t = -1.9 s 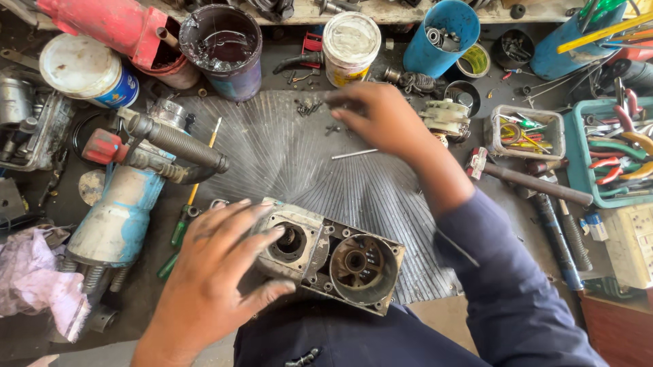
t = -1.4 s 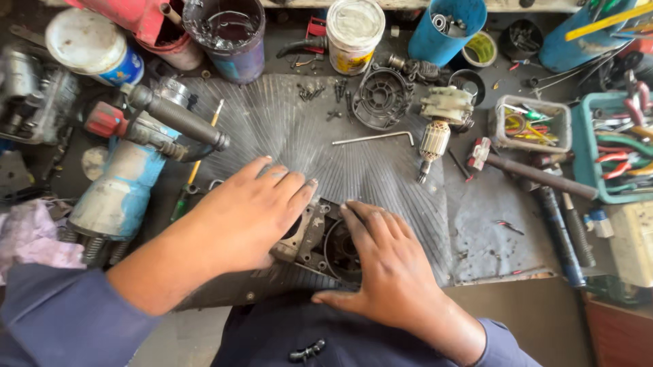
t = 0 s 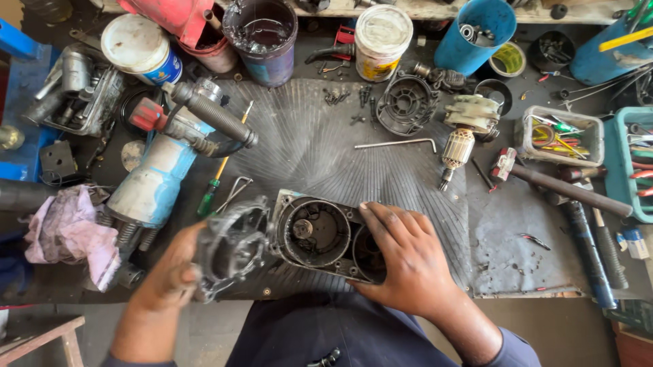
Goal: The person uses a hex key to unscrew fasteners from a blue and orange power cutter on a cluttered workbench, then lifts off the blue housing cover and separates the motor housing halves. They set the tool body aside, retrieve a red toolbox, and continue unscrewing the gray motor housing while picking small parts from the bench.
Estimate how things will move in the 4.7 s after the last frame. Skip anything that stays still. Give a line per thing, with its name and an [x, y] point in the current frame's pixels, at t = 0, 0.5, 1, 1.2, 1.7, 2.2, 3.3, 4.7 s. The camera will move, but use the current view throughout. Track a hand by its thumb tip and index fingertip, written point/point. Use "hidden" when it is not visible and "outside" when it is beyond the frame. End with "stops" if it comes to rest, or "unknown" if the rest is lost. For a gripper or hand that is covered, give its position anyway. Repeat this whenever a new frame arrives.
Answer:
gray and blue motor housing: [337, 239] [331, 242] [339, 237] [342, 235] [345, 234] [346, 243] [324, 291] [385, 243]
round metal bearing cover: [233, 248] [210, 268] [300, 133] [324, 151] [318, 159] stops
left hand: [193, 269]/[233, 220] [142, 274]/[228, 238] [268, 118]/[297, 130] [307, 124]/[314, 132] [287, 254]/[278, 177] [286, 265]/[303, 181] [256, 279]/[262, 251] [328, 288]/[291, 250]
right hand: [355, 283]/[364, 203] [351, 284]/[360, 213] [353, 282]/[368, 201] [365, 293]/[398, 212] [451, 288]/[441, 228] [453, 303]/[429, 232] [397, 291]/[369, 283] [423, 282]/[448, 216]

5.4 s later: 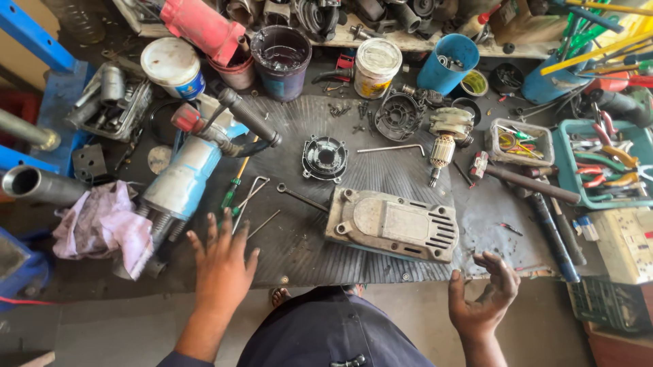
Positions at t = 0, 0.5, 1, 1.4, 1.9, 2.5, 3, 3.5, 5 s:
long silver hex key: [246, 200] [246, 200] [246, 200] [248, 196] [245, 195] [267, 181] [337, 228] [281, 178] [278, 186]
left hand: [255, 251]/[242, 221] [231, 218]/[224, 200] [236, 233]/[232, 222] [242, 221]/[239, 220] [239, 217]/[228, 211] [274, 188]/[266, 182] [325, 233]/[334, 218] [321, 218]/[332, 220] [325, 224]/[326, 226]
right hand: [457, 273]/[502, 261] [443, 302]/[478, 290] [448, 279]/[481, 266] [463, 262]/[496, 248] [465, 251]/[502, 235] [372, 262]/[393, 187] stops

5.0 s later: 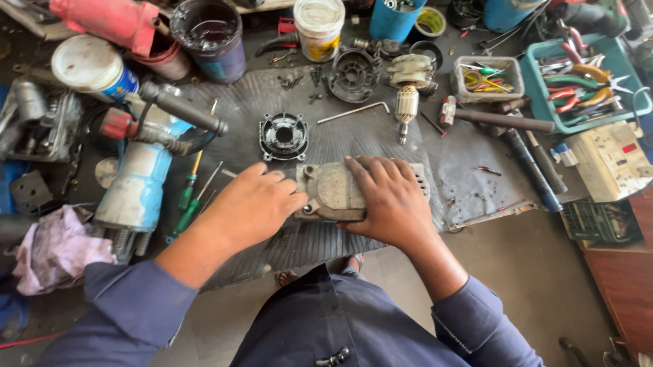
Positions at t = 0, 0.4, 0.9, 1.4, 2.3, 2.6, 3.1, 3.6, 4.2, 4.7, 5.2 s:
gray and blue motor housing: [353, 191] [349, 192] [355, 191] [355, 185] [377, 186] [372, 186] [367, 191] [364, 192] [342, 198] stops
long silver hex key: [231, 173] [282, 196] [292, 238] hidden hidden [328, 152] [294, 207] [338, 245] hidden hidden [341, 204]
left hand: [290, 203]/[291, 205] [263, 193]/[261, 191] [285, 270]/[273, 257] [390, 216]/[374, 216] [373, 195]/[357, 192] [324, 212]/[308, 198] [277, 233]/[272, 228] [321, 147]/[313, 146] [274, 259]/[277, 238] [242, 257]/[248, 244] [246, 254]/[249, 244]
right hand: [345, 228]/[351, 157] [347, 230]/[345, 155] [348, 229]/[351, 154] [411, 172]/[402, 159] [414, 173]/[399, 158] [415, 173]/[400, 158] [419, 174]/[401, 160] [427, 178]/[417, 161] [377, 217]/[373, 147] [268, 247]/[271, 224] [346, 215]/[365, 175]

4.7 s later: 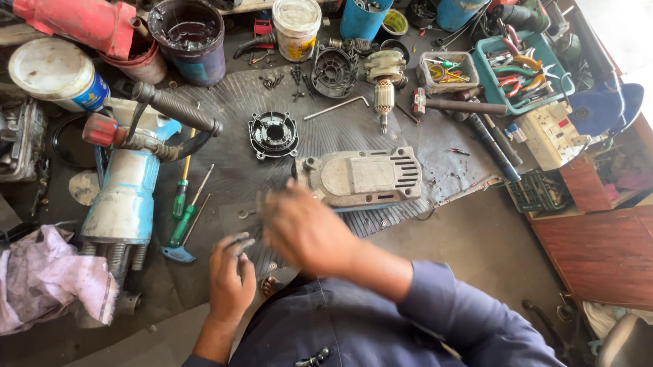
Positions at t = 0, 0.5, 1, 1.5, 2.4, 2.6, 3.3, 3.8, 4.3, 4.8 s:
long silver hex key: hidden [345, 188] [336, 192] [334, 177] [329, 151] [321, 155] [292, 166] [270, 174] [279, 169] [279, 167]
right hand: [278, 239]/[278, 216] [351, 197]/[363, 158] [324, 191]/[360, 194] [323, 243]/[319, 207] [303, 194]/[332, 160] [296, 226]/[313, 204] [315, 200]/[354, 186] [308, 219]/[333, 180] [300, 242]/[326, 213] [300, 223]/[334, 209]

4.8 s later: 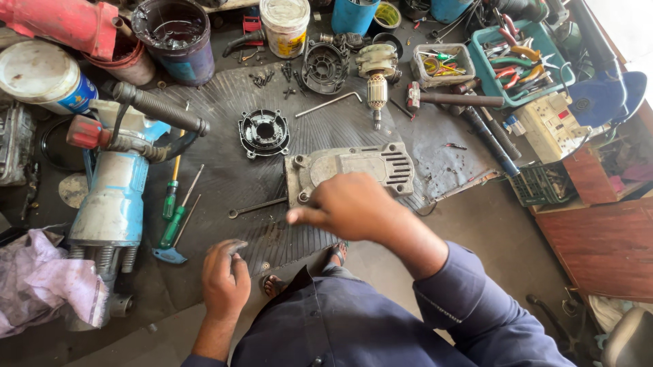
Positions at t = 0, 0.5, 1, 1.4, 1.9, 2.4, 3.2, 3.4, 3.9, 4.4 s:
long silver hex key: [264, 165] [264, 163] [295, 171] [260, 195] [251, 172] [279, 183] [318, 198] [346, 182] [438, 146] [418, 137]
dark socket bolt: [303, 197] [303, 197] [303, 197] [303, 197] hidden hidden [305, 196] [303, 196] [258, 114] [255, 106]
left hand: [235, 256]/[242, 243] [234, 256]/[241, 242] [233, 256]/[240, 243] [234, 256]/[240, 244] [234, 257]/[241, 244] [234, 257]/[241, 246] [306, 208]/[296, 191] [308, 203]/[301, 192] [271, 119]/[269, 110] [241, 70]/[241, 72]
right hand: [287, 222]/[323, 207] [285, 213]/[312, 187] [278, 206]/[321, 189] [278, 224]/[322, 209] [268, 233]/[302, 192] [283, 222]/[308, 199] [323, 206]/[329, 203] [352, 195]/[353, 193] [449, 133]/[450, 129] [424, 140]/[424, 141]

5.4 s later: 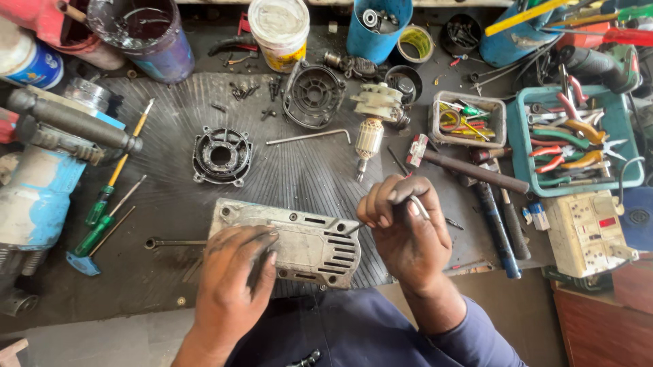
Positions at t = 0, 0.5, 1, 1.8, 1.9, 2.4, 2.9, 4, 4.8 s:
long silver hex key: [393, 211] [300, 213] hidden hidden hidden hidden [326, 259] [328, 262] [332, 268]
left hand: [271, 254]/[265, 234] [267, 240]/[258, 210] [280, 258]/[260, 208] [281, 262]/[272, 214] [282, 262]/[274, 215] [294, 270]/[293, 216] [296, 284]/[301, 208] [302, 230]/[296, 212] [321, 282]/[311, 206]
right hand: [402, 208]/[386, 201] [301, 219]/[302, 209] [294, 223]/[300, 218] [298, 222]/[305, 218] [298, 223]/[306, 222] [307, 233]/[312, 223] [342, 310]/[351, 295] [347, 294]/[356, 276] [350, 314]/[367, 216]

